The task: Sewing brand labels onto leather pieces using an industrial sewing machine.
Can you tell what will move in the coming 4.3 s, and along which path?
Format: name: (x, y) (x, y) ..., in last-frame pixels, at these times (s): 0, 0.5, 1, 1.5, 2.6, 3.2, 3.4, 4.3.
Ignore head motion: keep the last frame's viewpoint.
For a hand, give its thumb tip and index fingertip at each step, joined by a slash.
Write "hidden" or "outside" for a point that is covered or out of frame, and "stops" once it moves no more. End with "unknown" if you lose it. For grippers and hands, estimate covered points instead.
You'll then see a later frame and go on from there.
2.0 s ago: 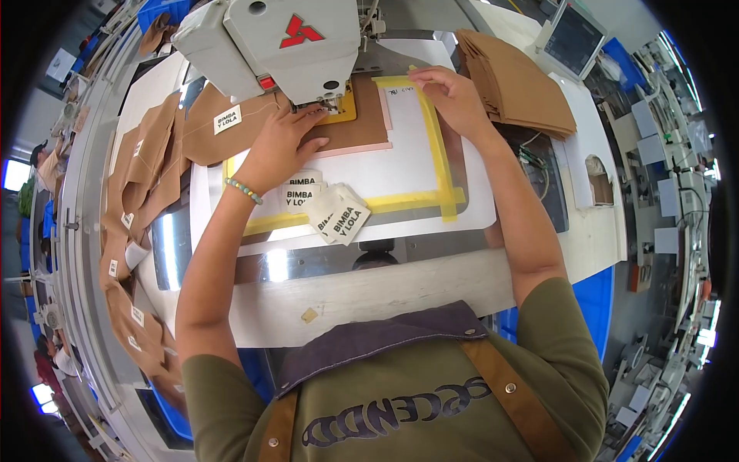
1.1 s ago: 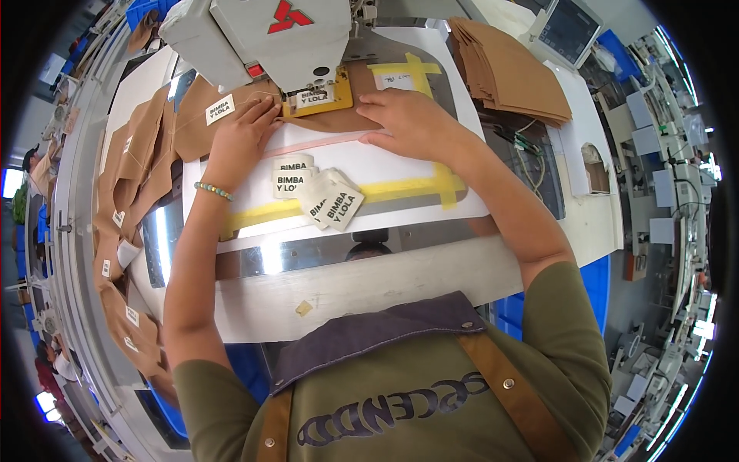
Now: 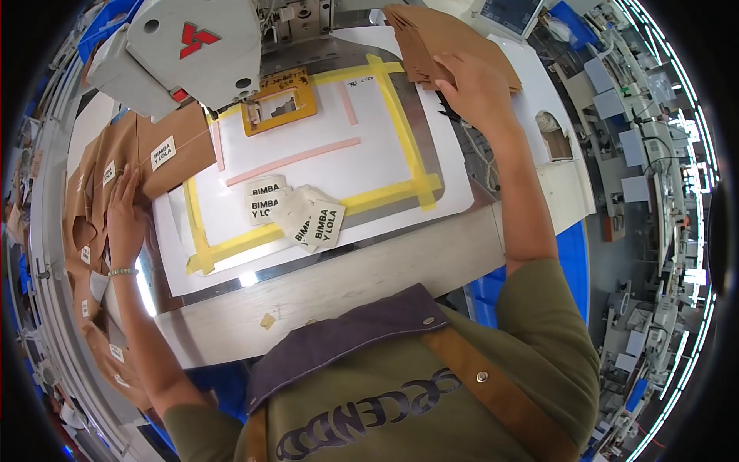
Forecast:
brown leather piece: (460, 46) (460, 47) (457, 43) (453, 43) (453, 42) (455, 42) (454, 41) (442, 41)
left hand: (129, 205)/(134, 172) (180, 183)/(194, 153) (204, 188)/(216, 166) (210, 189)/(219, 168) (214, 187)/(223, 164) (321, 167)/(335, 148) (393, 130)/(419, 103) (405, 96)/(413, 70)
right hand: (440, 77)/(439, 62) (463, 70)/(456, 62) (466, 71)/(460, 67) (457, 77)/(454, 69) (465, 59)/(462, 56) (440, 55)/(436, 50) (433, 68)/(428, 55) (460, 45)/(454, 36)

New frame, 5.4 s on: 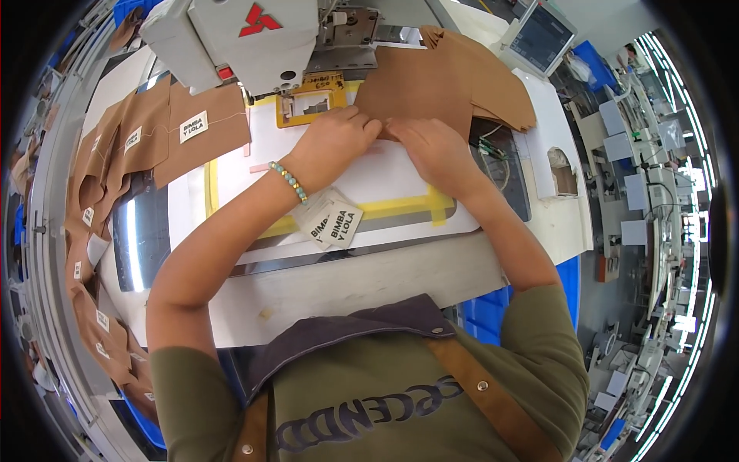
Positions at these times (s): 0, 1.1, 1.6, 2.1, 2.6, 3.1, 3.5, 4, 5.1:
brown leather piece: (416, 92) (314, 121) (310, 125) (311, 125) (315, 124) (309, 125) stops
left hand: (358, 143)/(365, 133) (251, 182)/(260, 155) (266, 188)/(272, 147) (259, 185)/(268, 154) (300, 183)/(300, 147) (261, 183)/(251, 151) (260, 191)/(260, 155) (247, 189)/(256, 162) (251, 158)/(263, 129)
right hand: (408, 149)/(395, 138) (374, 152)/(365, 112) (373, 165)/(359, 125) stops

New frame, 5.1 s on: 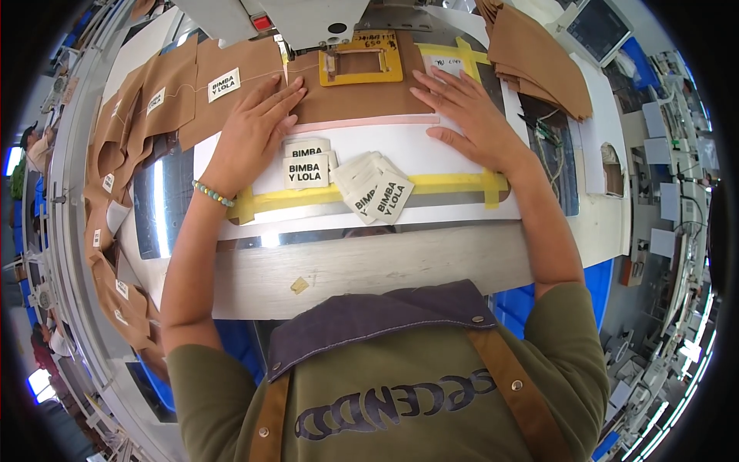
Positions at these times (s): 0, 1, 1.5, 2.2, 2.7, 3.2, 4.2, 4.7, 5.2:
white BIMBA Y LOLA label: (306, 172) (306, 172) (306, 172) (306, 172) (306, 172) (306, 172) (346, 153) (356, 92) (360, 68)
left hand: (287, 119)/(301, 87) (288, 112)/(299, 83) (287, 138)/(298, 100) (295, 157)/(300, 113) (296, 157)/(296, 115) (298, 168)/(294, 127) (338, 175)/(339, 128) (321, 153)/(326, 101) (335, 114)/(346, 76)
right hand: (428, 131)/(414, 91) (428, 130)/(415, 90) (440, 135)/(426, 93) (433, 158)/(425, 112) (433, 157)/(424, 114) (422, 181)/(407, 133) (377, 160)/(373, 128) (372, 84)/(365, 77) (367, 60)/(367, 55)

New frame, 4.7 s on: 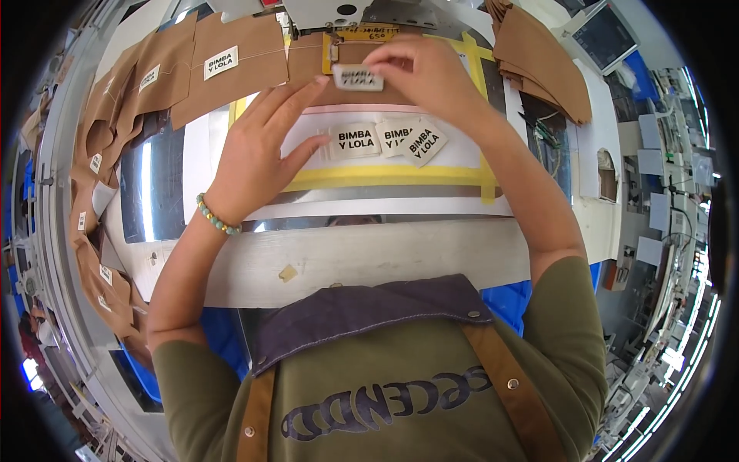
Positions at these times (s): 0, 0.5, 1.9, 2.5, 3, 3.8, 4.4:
white BIMBA Y LOLA label: (358, 79) (363, 55) (355, 55) (339, 55) (326, 55) stops
left hand: (317, 138)/(327, 86) (333, 100)/(349, 62) (313, 91)/(317, 57) (285, 95)/(295, 60) (304, 91)/(318, 52) (318, 87)/(327, 60) (320, 89)/(330, 61)
right hand: (375, 72)/(368, 64) (370, 48)/(370, 43) (388, 71)/(354, 61) (371, 56)/(353, 45) (472, 38)/(464, 25) stops

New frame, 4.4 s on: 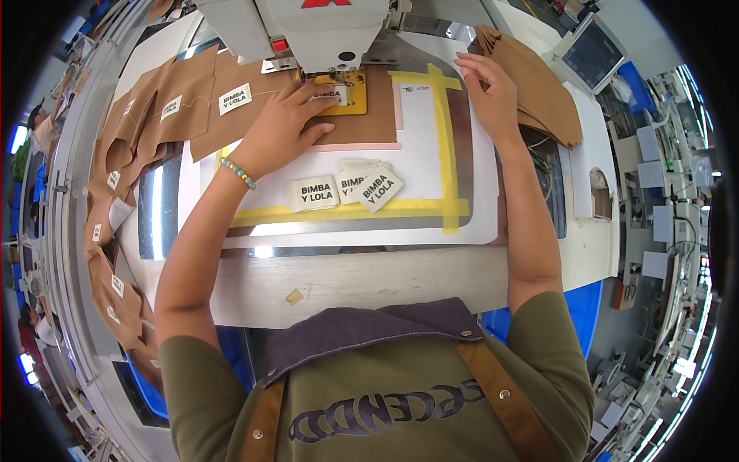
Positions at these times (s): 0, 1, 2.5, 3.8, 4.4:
brown leather piece with label: (179, 105) (179, 105) (130, 133) (121, 126) (121, 126)
brown leather piece with label: (237, 102) (237, 102) (166, 114) (162, 168) (162, 168)
brown leather piece: (342, 117) (330, 101) (241, 101) (226, 102) (226, 102)
brown leather piece: (537, 84) (537, 84) (537, 84) (489, 79) (435, 93)
white BIMBA Y LOLA label: (329, 96) (326, 82) (233, 110) (216, 106) (216, 106)
left hand: (324, 127)/(333, 100) (274, 124)/(280, 82) (188, 147)/(192, 136) (326, 138)/(337, 115) (374, 150)/(388, 137)
right hand: (465, 70)/(457, 60) (391, 125)/(386, 104) (438, 148)/(440, 133) (466, 117)/(458, 107) (421, 143)/(414, 134)

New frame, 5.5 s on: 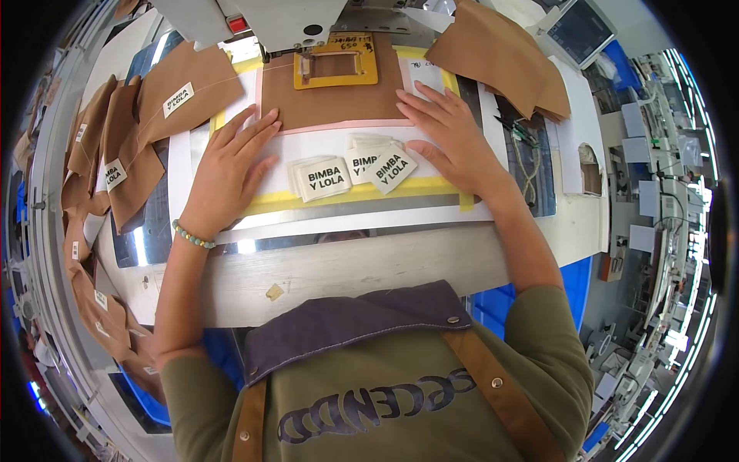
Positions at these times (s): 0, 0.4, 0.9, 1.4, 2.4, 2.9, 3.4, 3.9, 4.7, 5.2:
white BIMBA Y LOLA label: (391, 169) (391, 169) (391, 169) (391, 169) (389, 172) (345, 67) (337, 71) stops
left hand: (267, 163)/(276, 120) (276, 160)/(279, 114) (269, 158)/(274, 118) (266, 156)/(271, 121) (258, 155)/(267, 120) (297, 140)/(310, 103) (311, 117)/(322, 80) (308, 114)/(316, 78) (285, 111)/(294, 73) outside/(478, 411)
right hand: (407, 149)/(402, 105) (405, 152)/(393, 111) (411, 147)/(400, 108) (411, 150)/(398, 123) (395, 164)/(405, 154) (351, 55)/(347, 53) (340, 63)/(333, 54) (373, 86)/(364, 82) (356, 82)/(326, 80) (356, 83)/(325, 79)

